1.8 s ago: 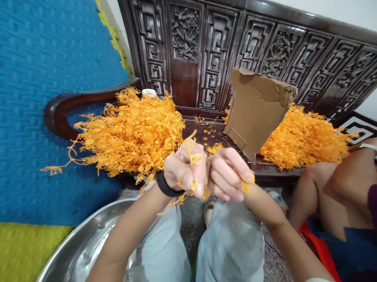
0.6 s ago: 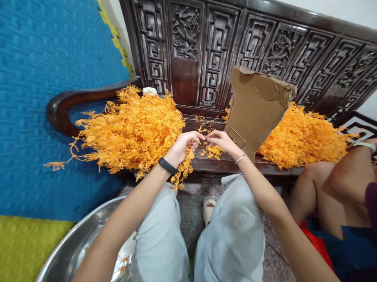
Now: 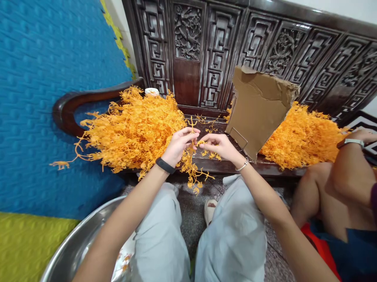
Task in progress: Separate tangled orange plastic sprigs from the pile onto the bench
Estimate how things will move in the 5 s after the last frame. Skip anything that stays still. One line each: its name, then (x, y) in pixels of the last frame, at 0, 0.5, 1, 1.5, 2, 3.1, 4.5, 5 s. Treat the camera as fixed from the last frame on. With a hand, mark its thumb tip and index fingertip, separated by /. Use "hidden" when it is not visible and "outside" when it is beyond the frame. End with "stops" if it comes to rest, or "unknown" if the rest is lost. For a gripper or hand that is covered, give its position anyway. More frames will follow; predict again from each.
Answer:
orange plastic branching sprig: (191, 161) (195, 150) (201, 161) (205, 152) (201, 151) (203, 166) (198, 163) (201, 155)
left hand: (200, 135)/(200, 133) (186, 116)/(203, 134) (213, 143)/(208, 134) (211, 138)/(208, 147) (207, 142)/(208, 142) (210, 153)/(203, 162) (187, 124)/(204, 140) (184, 132)/(203, 125)
right hand: (201, 146)/(199, 146) (211, 134)/(207, 132) (210, 138)/(212, 135) (212, 137)/(214, 131) (207, 145)/(206, 135) (208, 146)/(210, 150) (218, 132)/(219, 129) (214, 134)/(212, 130)

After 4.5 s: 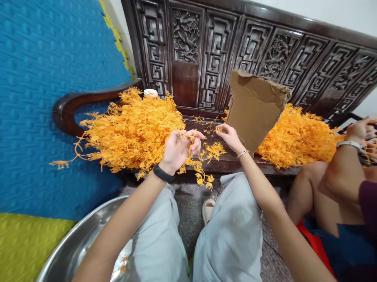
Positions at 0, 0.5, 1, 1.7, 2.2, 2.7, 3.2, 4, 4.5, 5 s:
orange plastic branching sprig: (196, 161) (199, 154) (200, 148) (191, 148) (189, 150) (188, 153) (184, 157) (183, 161) stops
left hand: (185, 124)/(202, 139) (183, 131)/(200, 125) (198, 132)/(203, 128) (200, 137)/(197, 133) (202, 144)/(197, 141) (202, 143)/(201, 143) (198, 141)/(190, 152) (198, 144)/(196, 152) (201, 144)/(200, 148) (201, 144)/(198, 144)
right hand: (216, 132)/(216, 129) (212, 134)/(210, 130) (225, 124)/(223, 123) (199, 144)/(201, 139) (205, 141)/(211, 136) (206, 141)/(211, 138) (199, 148)/(198, 142) (201, 142)/(202, 142) stops

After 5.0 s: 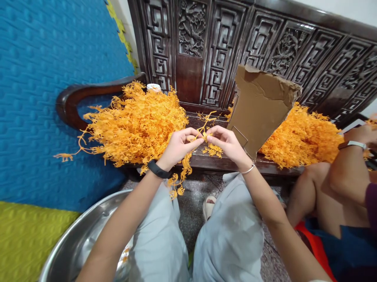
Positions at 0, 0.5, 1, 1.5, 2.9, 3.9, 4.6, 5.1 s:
orange plastic branching sprig: (188, 158) (191, 159) (197, 158) (195, 160) (201, 159) (193, 164) (180, 169) (207, 209)
left hand: (206, 141)/(203, 141) (202, 134)/(199, 141) (206, 132)/(200, 139) (205, 132)/(201, 140) (197, 125)/(194, 140) (182, 119)/(182, 139) (152, 119)/(158, 147) (230, 203)/(212, 208)
right hand: (206, 138)/(207, 137) (209, 137)/(209, 138) (211, 132)/(212, 138) (210, 135)/(212, 141) (202, 124)/(206, 125) (217, 138)/(219, 135) (200, 153)/(192, 147) (186, 148)/(185, 147)

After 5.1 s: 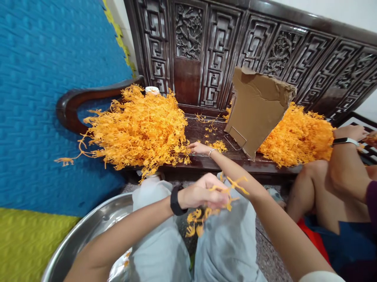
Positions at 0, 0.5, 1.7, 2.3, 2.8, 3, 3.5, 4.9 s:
orange plastic branching sprig: (209, 208) (195, 188) (206, 143) (219, 123) (196, 157) (188, 146) (186, 139) (187, 150)
left hand: (231, 200)/(214, 207) (202, 165)/(200, 173) (193, 149)/(187, 120) (214, 162)/(217, 168) (174, 126)/(204, 133) (186, 132)/(193, 126) (199, 141)/(200, 130) (196, 142)/(197, 141)
right hand: (186, 149)/(185, 148) (195, 144)/(187, 146) (206, 143)/(201, 151) (221, 126)/(213, 124) (197, 164)/(189, 156) (201, 159)/(187, 157) (216, 124)/(214, 122) (204, 142)/(205, 142)

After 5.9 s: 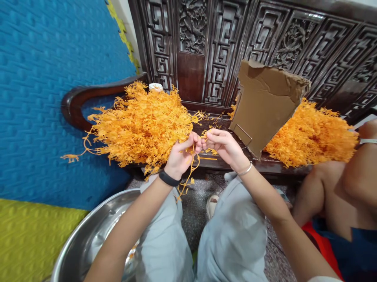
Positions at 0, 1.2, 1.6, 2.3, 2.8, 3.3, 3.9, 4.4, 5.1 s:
orange plastic branching sprig: (192, 150) (192, 142) (194, 145) (199, 142) (216, 139) (204, 166) (198, 166) (199, 170) (186, 167)
left hand: (196, 133)/(195, 141) (192, 121)/(199, 127) (200, 131)/(207, 137) (206, 134)/(210, 137) (175, 123)/(190, 116) (213, 156)/(212, 151) (211, 153)/(212, 157) (210, 150)/(208, 162) (181, 139)/(181, 150)
right hand: (206, 135)/(206, 139) (218, 131)/(220, 130) (221, 142)/(220, 141) (211, 131)/(215, 128) (235, 117)/(235, 117) (207, 149)/(207, 146) (209, 149)/(213, 150) (211, 145)/(215, 149) (240, 113)/(237, 117)

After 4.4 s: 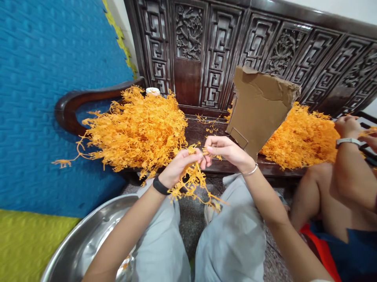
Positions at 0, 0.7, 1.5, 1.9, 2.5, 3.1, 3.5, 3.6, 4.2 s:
orange plastic branching sprig: (194, 174) (181, 172) (193, 171) (192, 175) (194, 177) (193, 177) (191, 177) (191, 177) (199, 172)
left hand: (205, 154)/(203, 166) (176, 143)/(176, 154) (205, 155)/(204, 160) (209, 166)/(203, 171) (210, 169)/(207, 171) (206, 154)/(205, 163) (203, 155)/(203, 160) stops
right hand: (206, 150)/(210, 153) (235, 117)/(232, 121) (221, 144)/(221, 143) (219, 142)/(218, 141) (204, 164)/(205, 162) (205, 151)/(207, 149) (202, 155)/(202, 150) (201, 157)/(199, 148) (200, 157)/(206, 153)

